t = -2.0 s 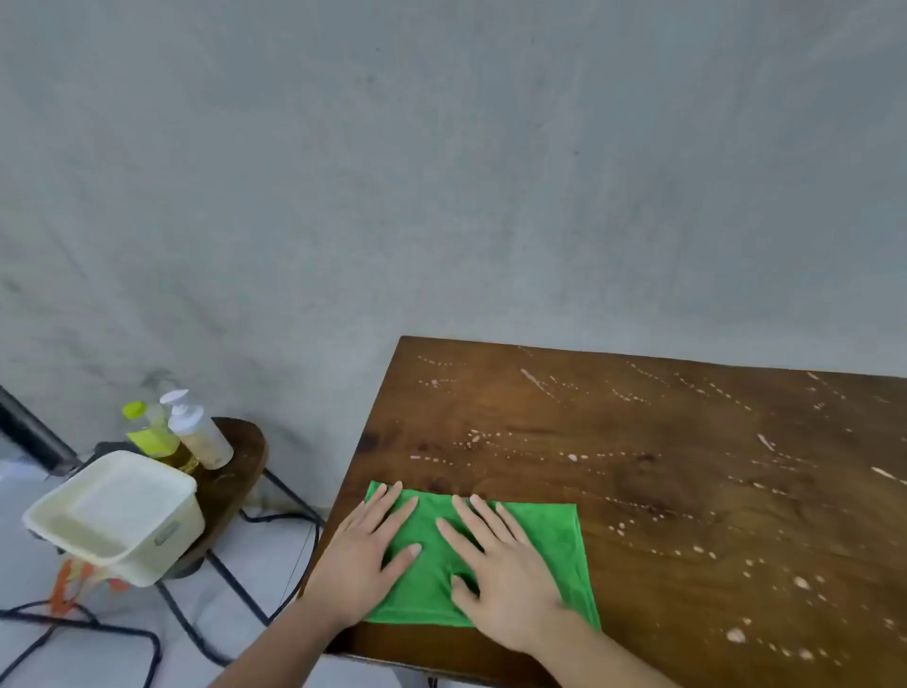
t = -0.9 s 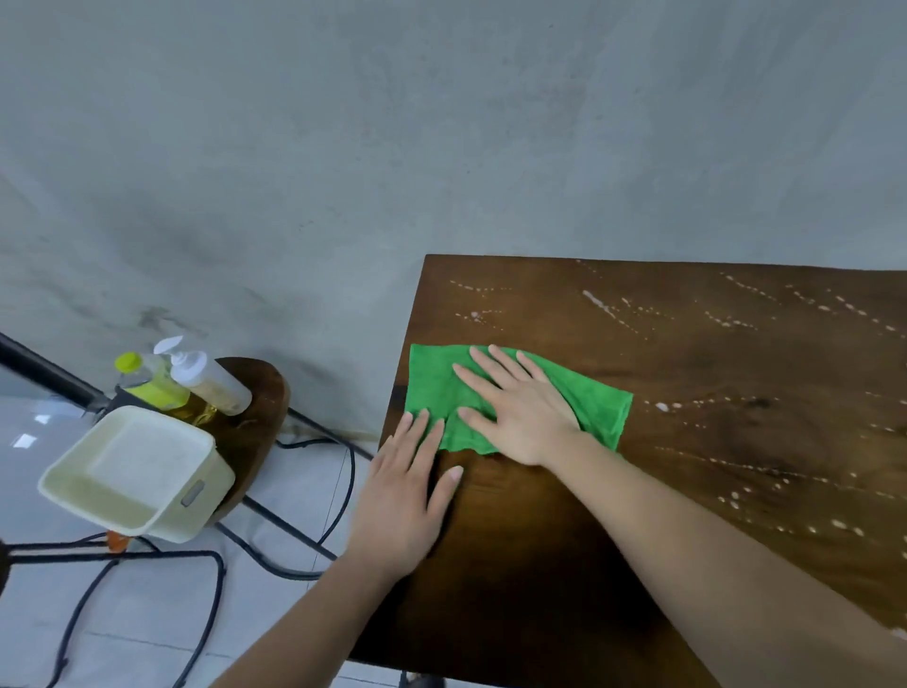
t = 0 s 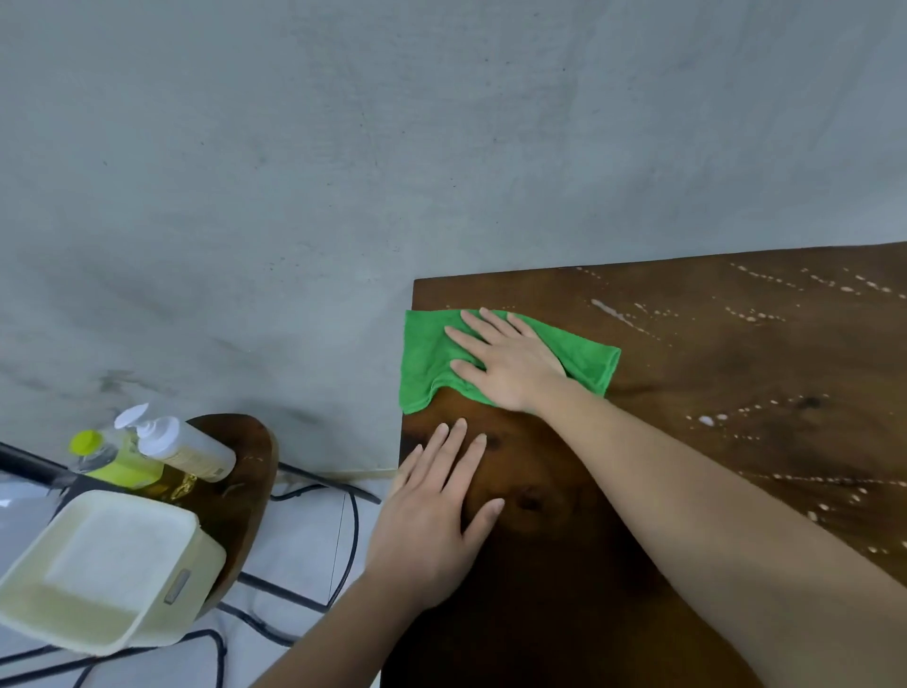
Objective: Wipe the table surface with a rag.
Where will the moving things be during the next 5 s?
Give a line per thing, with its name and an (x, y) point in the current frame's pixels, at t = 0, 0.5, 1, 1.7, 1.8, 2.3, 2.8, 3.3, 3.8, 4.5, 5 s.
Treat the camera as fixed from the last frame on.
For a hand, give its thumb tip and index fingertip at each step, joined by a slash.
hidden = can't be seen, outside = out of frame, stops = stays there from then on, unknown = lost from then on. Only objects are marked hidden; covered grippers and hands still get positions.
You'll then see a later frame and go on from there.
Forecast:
green rag: (499, 362) (593, 325) (633, 394) (748, 528) (818, 543) outside (755, 614) outside outside (730, 394) (902, 331)
left hand: (499, 492)/(482, 427) (505, 496)/(484, 426) (501, 494)/(481, 428) (510, 508)/(494, 436) (513, 512)/(494, 437) (515, 516)/(495, 445) (594, 525)/(593, 454) (683, 510)/(673, 445) (711, 491)/(699, 429) (706, 476)/(666, 410) (703, 451)/(669, 391)
right hand: (453, 357)/(449, 320) (547, 303)/(560, 274) (568, 373)/(597, 333) (696, 503)/(710, 446) (756, 501)/(776, 448) (802, 503)/(863, 473) (686, 595)/(702, 521) outside outside (671, 385)/(656, 343) (861, 301)/(851, 273)

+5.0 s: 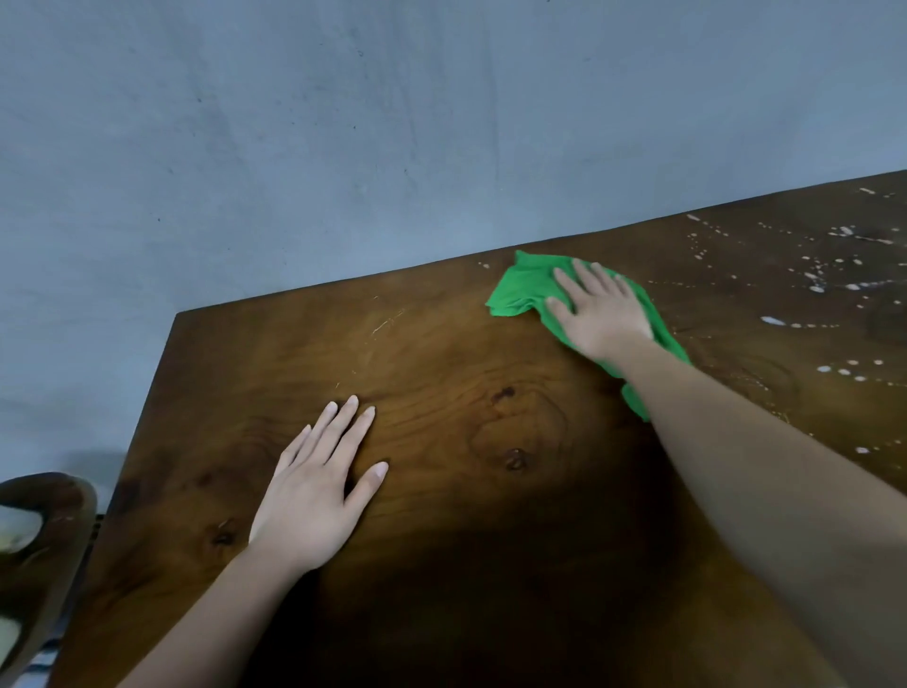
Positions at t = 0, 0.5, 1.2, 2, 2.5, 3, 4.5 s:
green rag: (592, 312) (531, 337) (510, 292) (629, 362) (598, 482) (799, 502) (682, 365)
left hand: (381, 458)/(371, 401) (384, 446)/(375, 392) (383, 448)/(372, 393) (382, 448)/(373, 393) (453, 478)/(450, 408) (573, 465)/(557, 399) (599, 443)/(572, 383)
right hand: (548, 290)/(559, 263) (450, 329)/(460, 293) (467, 274)/(474, 250) (581, 334)/(614, 307) (549, 467)/(576, 416) (751, 471)/(764, 421) (651, 346)/(640, 311)

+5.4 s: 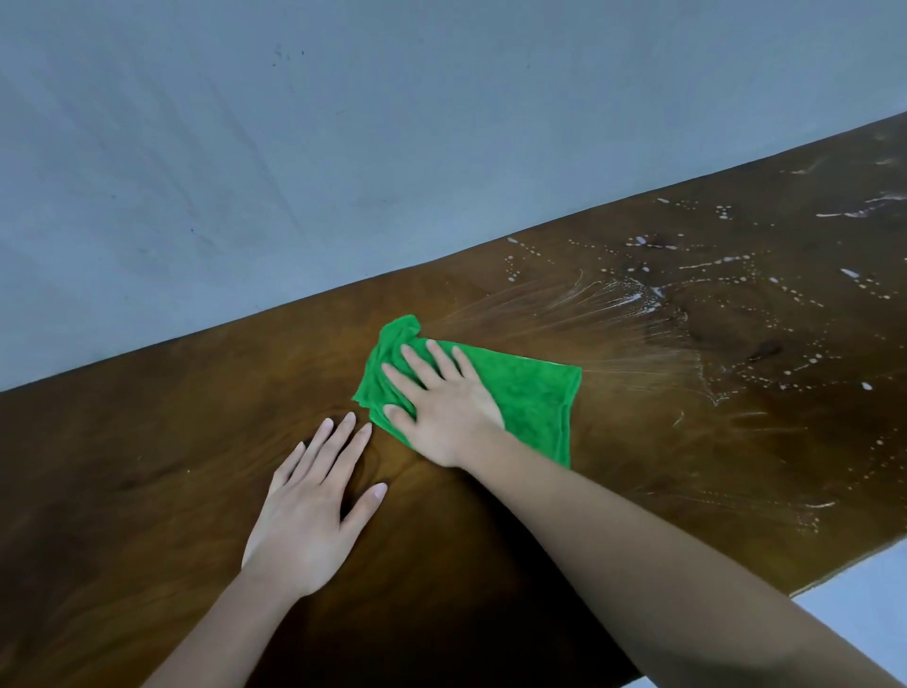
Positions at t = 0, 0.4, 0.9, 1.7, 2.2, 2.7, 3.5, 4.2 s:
green rag: (468, 396) (465, 330) (612, 267) (507, 283) (694, 274) (744, 357) (906, 431) (763, 485)
left hand: (380, 478)/(369, 420) (383, 428)/(374, 378) (392, 384)/(382, 342) (409, 370)/(397, 329) (493, 352)/(486, 311) (540, 391)/(532, 343) (590, 413)/(575, 362) (596, 411)/(577, 360)
right hand: (385, 398)/(388, 355) (426, 317)/(425, 290) (576, 248)/(587, 228) (473, 264)/(477, 243) (666, 250)/(686, 234) (692, 315)/(723, 295) (867, 404)/(880, 371) (701, 484)/(709, 425)

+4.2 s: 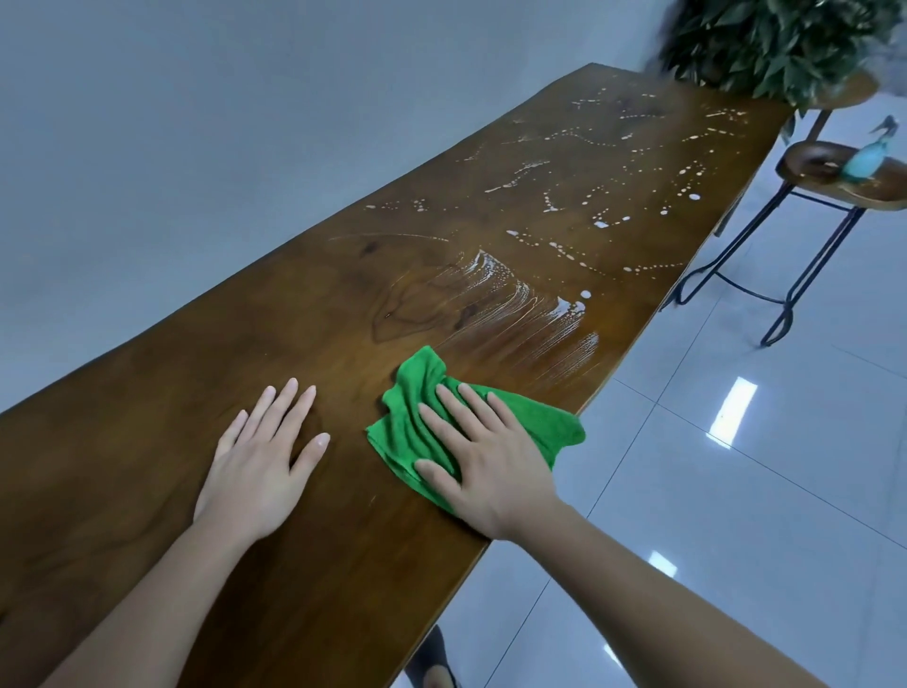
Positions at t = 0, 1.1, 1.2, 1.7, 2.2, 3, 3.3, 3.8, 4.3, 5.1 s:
green rag: (468, 433) (572, 256) (555, 277) (477, 305) (499, 212) (435, 274) (409, 233) (484, 175) (401, 239) (469, 177)
left hand: (323, 431)/(309, 384) (402, 340)/(386, 304) (403, 340)/(387, 304) (401, 339)/(384, 306) (400, 325)/(375, 295) (394, 319)/(356, 296) (393, 312)/(358, 285) (404, 290)/(373, 265) (405, 287)/(374, 263) (441, 241)/(411, 223)
right hand: (418, 456)/(423, 399) (521, 250)/(525, 228) (498, 274)/(500, 248) (420, 316)/(411, 286) (466, 201)/(461, 187) (383, 291)/(362, 271) (375, 226)/(361, 214) (455, 163)/(453, 152) (354, 244)/(333, 236) (442, 163)/(436, 153)

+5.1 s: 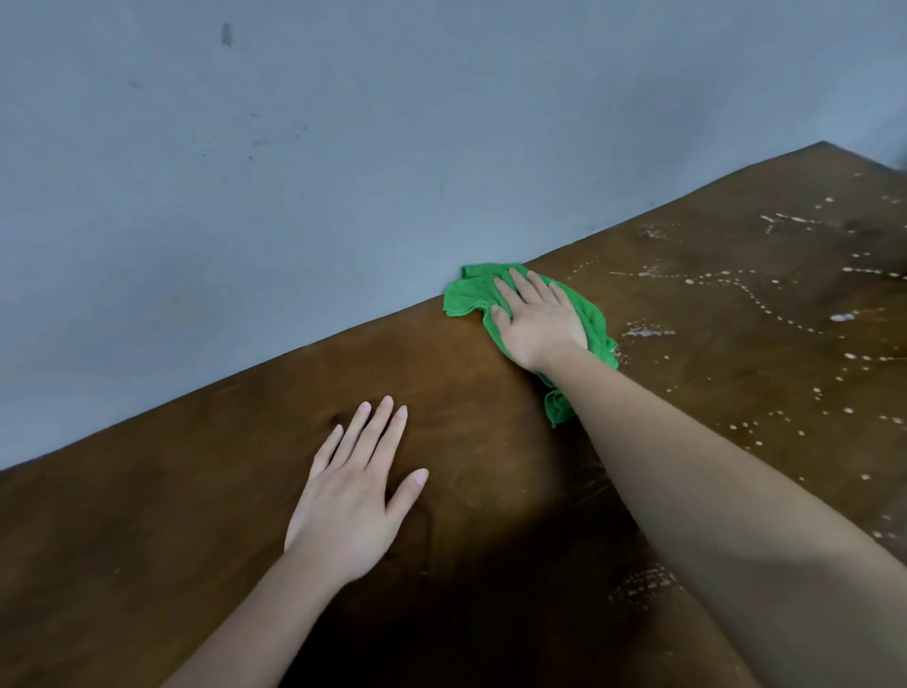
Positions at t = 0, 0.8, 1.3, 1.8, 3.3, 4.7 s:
green rag: (536, 323) (748, 298) (617, 440) (850, 460) (890, 544) (758, 674)
left hand: (421, 465)/(402, 403) (514, 415)/(482, 364) (514, 416)/(480, 366) (526, 430)/(494, 373) (538, 445)/(508, 382) (538, 444)/(513, 384)
right hand: (496, 301)/(500, 274) (701, 273)/(705, 250) (542, 427)/(547, 380) (793, 433)/(796, 389) (820, 506)/(818, 453) outside/(686, 629)

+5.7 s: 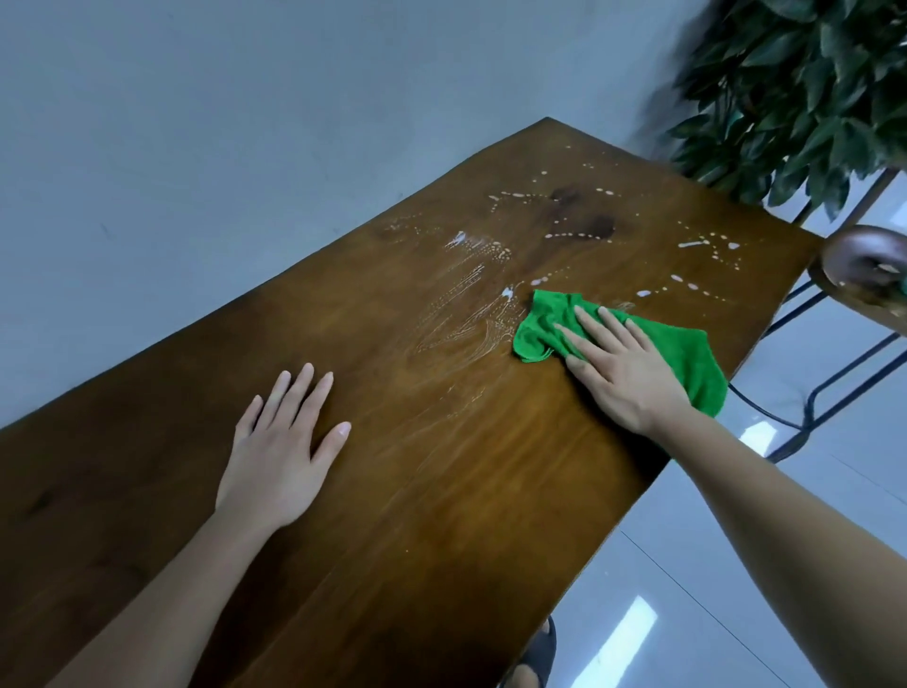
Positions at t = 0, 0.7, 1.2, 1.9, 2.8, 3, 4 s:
green rag: (624, 349) (473, 398) (563, 254) (456, 336) (539, 193) (520, 213) (410, 262)
left hand: (347, 421)/(327, 372) (342, 414)/(327, 368) (382, 365)/(361, 328) (384, 359)/(352, 328) (399, 333)/(367, 298) (395, 330)/(360, 299) (347, 355)/(308, 323)
right hand: (569, 354)/(558, 322) (427, 402)/(409, 366) (523, 240)/(513, 218) (392, 352)/(372, 327) (504, 179)/(496, 164) (470, 222)/(458, 205) (372, 254)/(353, 237)

